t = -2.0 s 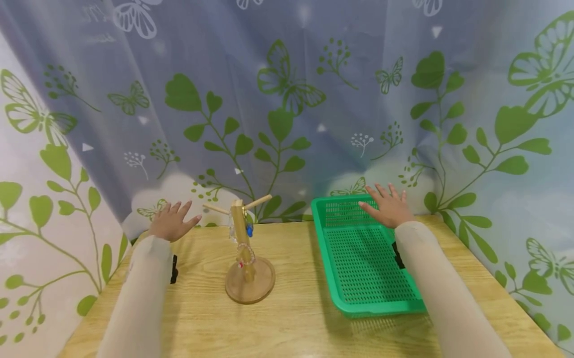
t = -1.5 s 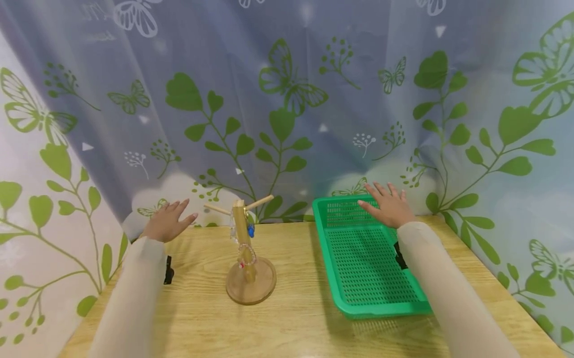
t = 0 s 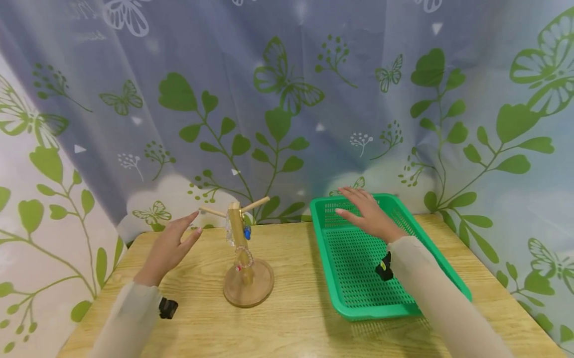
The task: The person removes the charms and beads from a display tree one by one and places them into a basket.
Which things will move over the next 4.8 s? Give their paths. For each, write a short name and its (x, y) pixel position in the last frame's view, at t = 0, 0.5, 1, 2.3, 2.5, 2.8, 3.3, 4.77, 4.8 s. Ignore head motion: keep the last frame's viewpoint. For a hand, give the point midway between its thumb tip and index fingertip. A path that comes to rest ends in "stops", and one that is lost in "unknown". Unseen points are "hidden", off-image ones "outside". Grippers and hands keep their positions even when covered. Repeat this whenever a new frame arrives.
blue charm keychain: (247, 231) (247, 231) (247, 231) (247, 231) (247, 231) (247, 231) (248, 230) (262, 213) (263, 213)
left hand: (205, 218) (206, 205) (209, 196) (219, 206) stops
right hand: (335, 199) (312, 205) (286, 214) (251, 225) (250, 224) (249, 227) (247, 229) (262, 215) (262, 214)

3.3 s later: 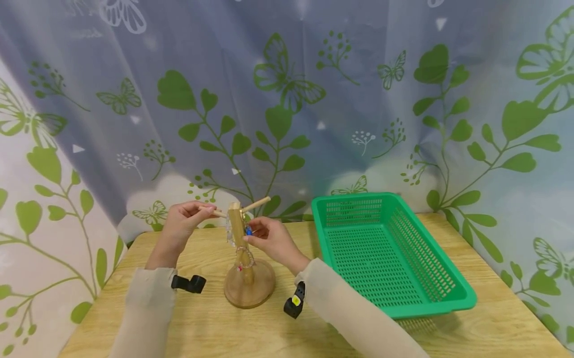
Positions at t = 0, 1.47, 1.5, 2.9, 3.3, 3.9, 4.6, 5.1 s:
blue charm keychain: (248, 230) (263, 213) (264, 213) (291, 202) (309, 201) (330, 206) (346, 216) (356, 220)
right hand: (247, 230) (263, 215) (263, 214) (289, 202) (306, 200) (325, 205) (339, 213) (350, 216)

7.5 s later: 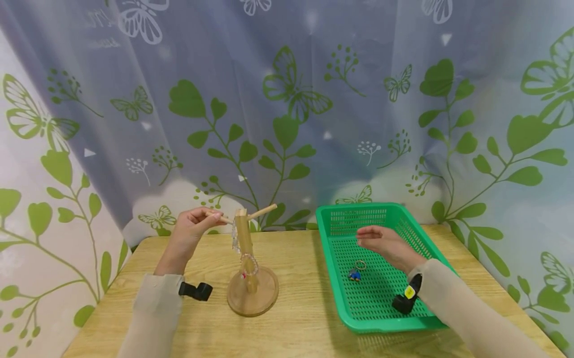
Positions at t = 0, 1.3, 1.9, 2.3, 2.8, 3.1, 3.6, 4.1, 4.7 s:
right hand: (353, 234) (304, 244) (289, 255) (273, 268) (263, 271) (261, 269) stops

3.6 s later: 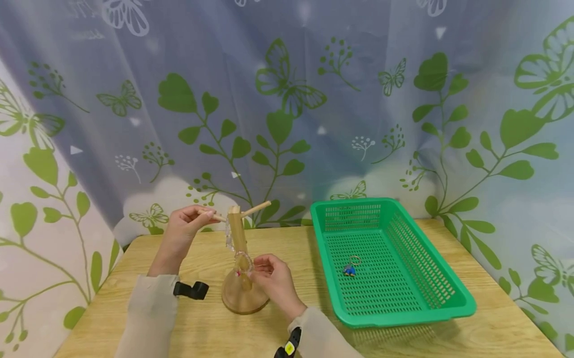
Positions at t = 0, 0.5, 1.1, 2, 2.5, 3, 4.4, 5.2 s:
pale pink bead bracelet with pendant: (243, 264) (243, 263) (244, 264) (242, 261) (240, 264) (239, 265) (242, 269) (270, 256)
right hand: (254, 263) (252, 262) (254, 263) (249, 257) (245, 256) (243, 255) (248, 256) (275, 244)

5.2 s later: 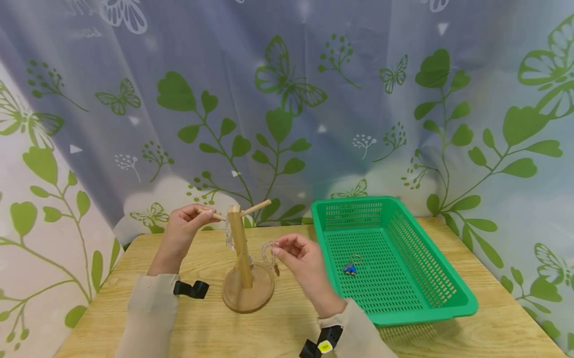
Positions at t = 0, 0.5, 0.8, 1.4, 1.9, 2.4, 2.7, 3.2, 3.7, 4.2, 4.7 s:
pale pink bead bracelet with pendant: (270, 256) (293, 245) (306, 241) (336, 233) (355, 235) (356, 238) (358, 238) (356, 240) (353, 247) (352, 251) (347, 271)
right hand: (275, 243) (295, 234) (308, 230) (337, 223) (355, 223) (355, 228) (356, 227) (354, 228) (350, 233) stops

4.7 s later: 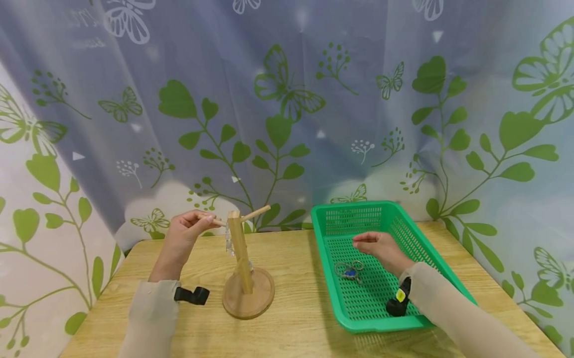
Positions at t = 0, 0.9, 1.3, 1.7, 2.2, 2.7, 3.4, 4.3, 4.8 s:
left hand: (221, 217) (220, 215) (217, 218) (205, 214) (225, 216) (235, 215) (241, 218) (234, 217) (229, 221)
right hand: (349, 239) (339, 232) (323, 237) (308, 239) (290, 243) (279, 243) stops

